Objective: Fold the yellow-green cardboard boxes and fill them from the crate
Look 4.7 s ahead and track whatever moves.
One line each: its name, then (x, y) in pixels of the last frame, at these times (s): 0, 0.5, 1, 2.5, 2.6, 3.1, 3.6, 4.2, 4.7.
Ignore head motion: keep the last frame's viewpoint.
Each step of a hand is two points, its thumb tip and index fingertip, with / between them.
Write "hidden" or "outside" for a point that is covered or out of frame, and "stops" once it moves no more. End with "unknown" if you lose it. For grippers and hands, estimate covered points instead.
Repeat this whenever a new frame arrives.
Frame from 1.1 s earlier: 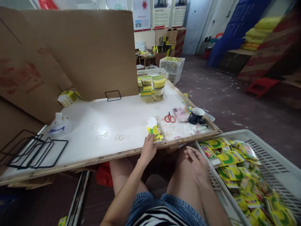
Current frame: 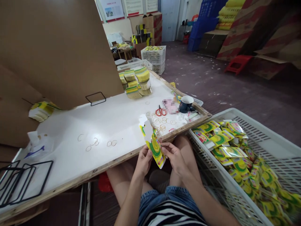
yellow-green cardboard box: (153, 144) (157, 148) (157, 151) (164, 165) (163, 163) (164, 163) (213, 135) hidden hidden
yellow-green cardboard box: hidden hidden hidden hidden hidden hidden (148, 129) (147, 128) (154, 136)
left hand: (152, 151)/(156, 146) (154, 147)/(154, 142) (153, 147)/(153, 145) (161, 162)/(159, 150) (161, 161)/(159, 150) (162, 160)/(159, 148) (153, 140)/(151, 133) (151, 140)/(152, 134) (145, 139)/(145, 133)
right hand: (161, 148)/(160, 145) (162, 151)/(161, 152) (162, 154)/(162, 156) (169, 153)/(163, 149) (168, 154)/(162, 149) (164, 155)/(164, 147) (209, 145)/(211, 141) (153, 132)/(153, 130) (161, 138)/(163, 136)

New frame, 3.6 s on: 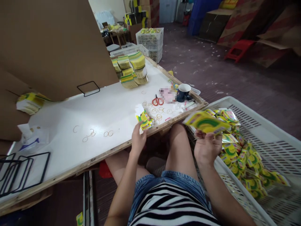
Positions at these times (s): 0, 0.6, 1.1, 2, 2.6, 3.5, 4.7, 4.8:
yellow-green cardboard box: (142, 119) (142, 118) (148, 126) (152, 133) (157, 147) (160, 150) (173, 131) (211, 119)
left hand: (148, 130)/(146, 123) (146, 130)/(147, 124) (139, 130)/(140, 123) (149, 138)/(140, 129) (155, 150)/(150, 136) (158, 149)/(154, 139) (154, 138)/(151, 129) (149, 132)/(146, 124)
right hand: (201, 132)/(203, 128) (148, 122)/(148, 120) (156, 128)/(157, 126) (156, 139)/(157, 141) (160, 142)/(158, 134) (165, 139)/(159, 136) (185, 134)/(186, 130) (199, 132)/(199, 127)

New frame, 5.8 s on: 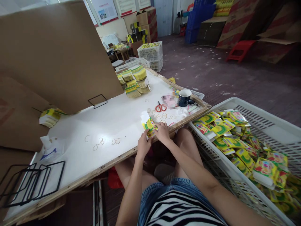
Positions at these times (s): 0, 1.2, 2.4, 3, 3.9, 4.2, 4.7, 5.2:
yellow-green cardboard box: (149, 126) (153, 138) (157, 145) (162, 158) (161, 154) (164, 154) (207, 123) hidden
left hand: (152, 137)/(151, 129) (151, 140)/(153, 137) (155, 146)/(147, 135) (158, 154)/(155, 146) (158, 152)/(157, 141) (161, 151)/(159, 141) (151, 133)/(144, 126) (148, 129)/(143, 126)
right hand: (155, 128)/(154, 124) (157, 140)/(156, 138) (161, 145)/(160, 134) (162, 145)/(161, 146) (162, 149)/(159, 142) (165, 144)/(162, 140) (194, 133)/(197, 131) (173, 139)/(174, 137)

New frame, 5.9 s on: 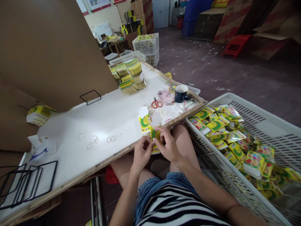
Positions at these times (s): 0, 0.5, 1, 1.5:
yellow-green cardboard box: (156, 137) (156, 152) (158, 157) (157, 156)
left hand: (154, 142)/(152, 145) (154, 148)/(156, 144) (158, 156)/(153, 143) (156, 157)/(150, 143)
right hand: (156, 138)/(155, 129) (160, 145)/(160, 138) (161, 148)/(158, 143) (161, 146)/(158, 140)

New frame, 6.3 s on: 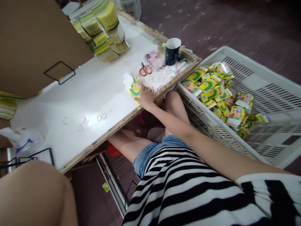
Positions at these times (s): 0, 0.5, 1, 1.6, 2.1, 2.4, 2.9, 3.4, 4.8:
yellow-green cardboard box: (134, 89) (134, 89) (138, 101) (146, 118) (148, 119) (153, 128) (150, 124) (151, 122) hidden
yellow-green cardboard box: hidden hidden hidden hidden (132, 87) (132, 87) (132, 87) (132, 87) (136, 97)
right hand: (136, 98)/(141, 86) (136, 97)/(141, 87) (145, 96)/(142, 99) (147, 113)/(146, 110) (151, 113)/(150, 105) (153, 116)/(152, 118) (154, 113)/(149, 113) (153, 115)/(150, 110) (142, 97)/(144, 95)

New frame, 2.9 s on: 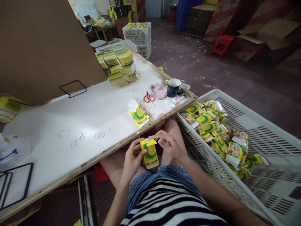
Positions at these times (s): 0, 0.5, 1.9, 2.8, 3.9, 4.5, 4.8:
yellow-green cardboard box: (138, 115) (138, 115) (140, 123) (148, 137) (157, 156) (155, 154) (155, 154)
left hand: (148, 150)/(144, 141) (150, 148)/(147, 138) (137, 127)/(140, 121) (144, 138)/(145, 141) (155, 157)/(148, 145) (153, 154)/(150, 141) (154, 153)/(149, 140)
right hand: (155, 143)/(150, 141) (153, 143)/(151, 138) (146, 124)/(147, 121) (153, 140)/(154, 141) (158, 144)/(155, 143) (156, 148)/(154, 140) (155, 146)/(151, 139)

